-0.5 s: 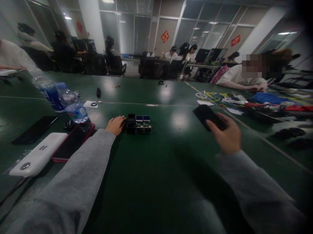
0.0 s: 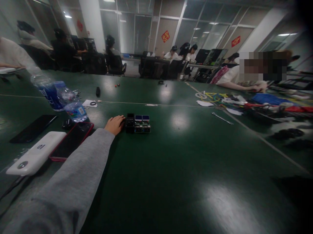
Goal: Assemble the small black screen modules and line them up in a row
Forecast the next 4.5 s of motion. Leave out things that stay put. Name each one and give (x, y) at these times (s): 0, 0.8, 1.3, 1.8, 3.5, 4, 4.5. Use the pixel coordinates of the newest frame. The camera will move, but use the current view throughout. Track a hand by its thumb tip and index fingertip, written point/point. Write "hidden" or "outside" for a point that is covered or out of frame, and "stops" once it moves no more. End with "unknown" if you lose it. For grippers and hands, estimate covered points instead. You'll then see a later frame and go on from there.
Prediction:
green circuit board with small screen: (146, 124) (146, 124) (151, 124) (154, 124) hidden hidden hidden

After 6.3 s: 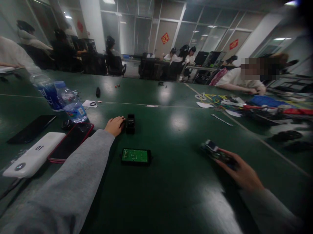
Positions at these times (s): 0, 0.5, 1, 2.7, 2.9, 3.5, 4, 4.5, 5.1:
black plastic module casing: (130, 124) (130, 124) (148, 125) hidden (244, 155) (136, 132) stops
green circuit board with small screen: (217, 153) (249, 168) outside hidden hidden hidden hidden hidden hidden

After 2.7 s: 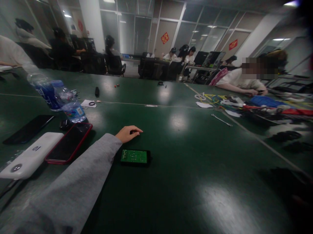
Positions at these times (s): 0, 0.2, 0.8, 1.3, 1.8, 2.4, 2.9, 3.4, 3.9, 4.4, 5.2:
black plastic module casing: (135, 157) (135, 157) (135, 157) (135, 157) (134, 157) (140, 158) (161, 134) (164, 131) (157, 130) (156, 125) (151, 127)
black plastic module casing: hidden (244, 155) (135, 132) (135, 132) (135, 132) (135, 133) (135, 133) (135, 132) (135, 130) (135, 127) (134, 125)
green circuit board with small screen: (134, 156) (134, 156) (134, 156) (134, 156) (133, 156) (139, 157) (162, 131) (164, 128) hidden hidden hidden
left hand: (139, 133)/(142, 132) (139, 133)/(142, 131) (138, 127)/(137, 121) (136, 124)/(137, 121) (136, 124)/(137, 121) (135, 123)/(137, 121) (135, 123)/(137, 120) (139, 141)/(135, 116) (138, 139)/(135, 116) (138, 136)/(132, 115) (140, 133)/(135, 117)

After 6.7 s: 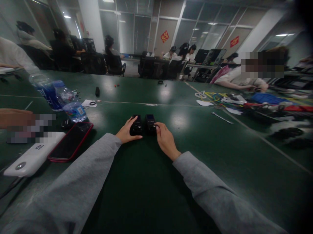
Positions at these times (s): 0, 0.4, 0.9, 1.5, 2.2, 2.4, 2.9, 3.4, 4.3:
left hand: (141, 138)/(137, 116) (141, 137)/(139, 118) (142, 135)/(137, 128) (141, 135)/(139, 130) (142, 134)/(140, 131) (142, 134)/(140, 131) (142, 134)/(140, 124) (140, 137)/(132, 112) (139, 136)/(135, 113)
right hand: (158, 128)/(155, 124) (158, 128)/(155, 126) (156, 129)/(154, 127) (156, 129)/(154, 126) (151, 133)/(150, 129) stops

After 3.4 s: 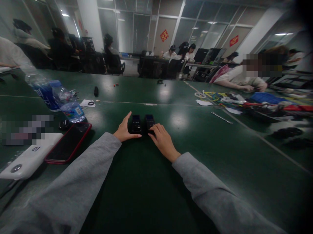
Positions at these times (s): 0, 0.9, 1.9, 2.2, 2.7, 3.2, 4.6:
black plastic module casing: (150, 124) (150, 124) (150, 124) (151, 124) (151, 124) (155, 117) (158, 126)
black plastic module casing: (135, 125) (134, 125) (137, 125) (137, 125) (137, 125) (133, 117) (125, 125)
left hand: (139, 137)/(131, 112) (138, 137)/(134, 113) (139, 137)/(138, 113) (141, 136)/(138, 113) (140, 136)/(138, 113) (136, 130)/(133, 106) (129, 135)/(125, 114)
right hand: (151, 134)/(150, 131) (150, 134)/(150, 131) (149, 136)/(148, 113) (148, 136)/(146, 115) (148, 136)/(147, 115) (154, 129)/(152, 108) (158, 135)/(158, 119)

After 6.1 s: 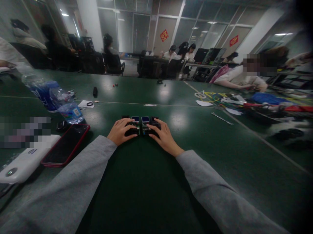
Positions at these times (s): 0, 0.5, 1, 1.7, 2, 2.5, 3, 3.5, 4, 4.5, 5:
left hand: (135, 135)/(136, 128) (136, 136)/(137, 122) (135, 135)/(136, 127) (134, 135)/(134, 128) (135, 135)/(134, 128) (127, 124)/(126, 123) (124, 124)/(117, 129) (125, 123)/(119, 124) (126, 123)/(120, 124) stops
right hand: (151, 135)/(148, 125) (151, 134)/(149, 123) (150, 134)/(155, 119) (151, 134)/(150, 127) (151, 134)/(151, 127) (152, 132)/(156, 121) (156, 129)/(158, 121) unknown

